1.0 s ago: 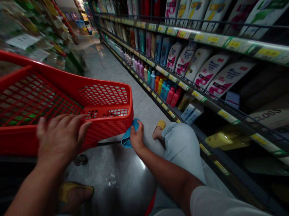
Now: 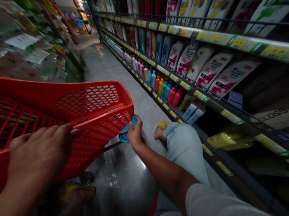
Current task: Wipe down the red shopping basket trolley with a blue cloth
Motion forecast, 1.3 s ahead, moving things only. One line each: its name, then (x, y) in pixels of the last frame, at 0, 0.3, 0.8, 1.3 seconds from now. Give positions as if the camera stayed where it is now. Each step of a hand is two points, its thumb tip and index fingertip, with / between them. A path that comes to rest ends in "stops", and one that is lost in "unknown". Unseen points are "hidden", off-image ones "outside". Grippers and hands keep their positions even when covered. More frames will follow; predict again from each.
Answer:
red shopping basket trolley: (63, 123) (29, 137) (21, 142) (29, 140)
blue cloth: (127, 130) (122, 129) (124, 132) (122, 134)
left hand: (75, 134)/(74, 137) (71, 136)/(62, 144) (60, 144)/(52, 152) (64, 138)/(50, 152)
right hand: (132, 121)/(136, 115) (124, 124)/(127, 116) (125, 126)/(127, 119) (123, 126)/(126, 120)

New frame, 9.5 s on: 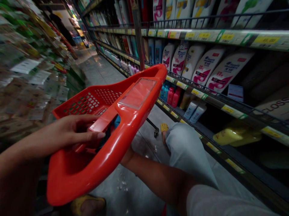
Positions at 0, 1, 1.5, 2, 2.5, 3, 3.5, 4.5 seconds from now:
red shopping basket trolley: (108, 120) (125, 110) (133, 112) (128, 108) (119, 111) (116, 113) (111, 108) (87, 113)
blue cloth: hidden hidden (125, 137) (126, 149) (126, 179) (141, 156) (144, 130) (118, 106)
left hand: (107, 131)/(105, 123) (125, 130)/(124, 121) (123, 129)/(121, 120) (133, 126)/(127, 118) (93, 144)/(94, 135) (116, 130)/(111, 129) (90, 134)/(92, 126) (78, 141)/(79, 139)

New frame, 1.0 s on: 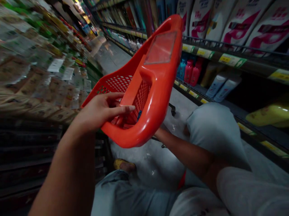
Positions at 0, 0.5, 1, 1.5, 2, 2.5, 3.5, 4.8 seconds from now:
red shopping basket trolley: (133, 90) (143, 92) (136, 87) (129, 93) (127, 95) (122, 90) (103, 98) (93, 99)
blue cloth: hidden (141, 118) (141, 128) (143, 152) (156, 134) (157, 110) (129, 89) (117, 107)
left hand: (136, 110)/(134, 102) (133, 109)/(132, 101) (142, 106)/(137, 98) (112, 124)/(113, 117) (129, 111)/(126, 111) (109, 116)/(110, 109) (102, 122)/(103, 121) (89, 127)/(93, 133)

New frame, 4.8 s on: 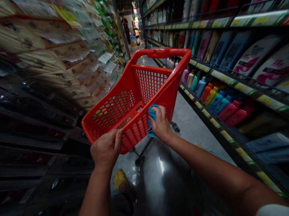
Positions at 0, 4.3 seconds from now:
blue cloth: (152, 119) (146, 143)
left hand: (121, 131)/(118, 139) (134, 131)/(131, 142)
right hand: (155, 114)/(154, 107) (148, 129)/(151, 127)

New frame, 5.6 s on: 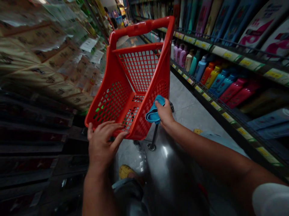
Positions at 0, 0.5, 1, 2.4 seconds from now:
red shopping basket trolley: (133, 87) (136, 87) (131, 84) (133, 80)
blue cloth: (155, 110) (152, 127) (160, 127) hidden
left hand: (124, 132)/(124, 132) (132, 131)/(130, 132) (126, 126)/(123, 124) (143, 121)/(149, 113)
right hand: (154, 102)/(156, 100) (153, 118)/(157, 111) (161, 117)/(163, 113) unknown

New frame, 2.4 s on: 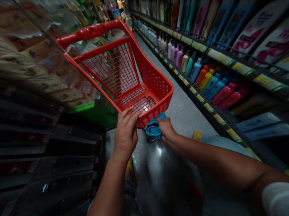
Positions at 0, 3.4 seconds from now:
red shopping basket trolley: (126, 78) (104, 96)
left hand: (136, 123)/(143, 114) (120, 106)/(118, 102)

